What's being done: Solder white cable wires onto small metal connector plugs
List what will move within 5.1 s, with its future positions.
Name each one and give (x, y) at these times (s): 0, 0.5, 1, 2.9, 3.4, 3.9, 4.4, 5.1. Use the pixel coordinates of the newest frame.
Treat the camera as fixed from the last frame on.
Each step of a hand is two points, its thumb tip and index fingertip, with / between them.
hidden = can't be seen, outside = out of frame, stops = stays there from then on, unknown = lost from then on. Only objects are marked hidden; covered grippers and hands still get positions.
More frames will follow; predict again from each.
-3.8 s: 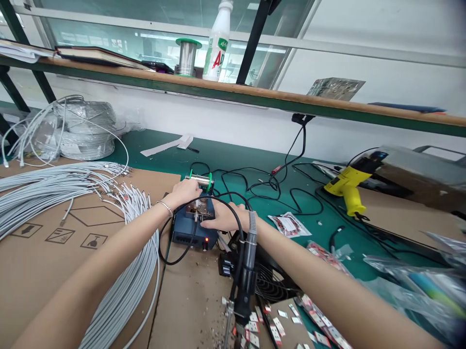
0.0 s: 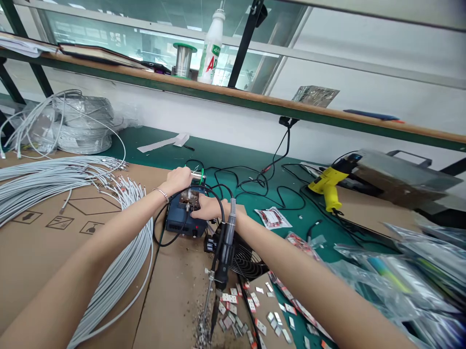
left hand: (193, 178)/(187, 179) (194, 188)/(184, 191) (191, 187)/(185, 189) stops

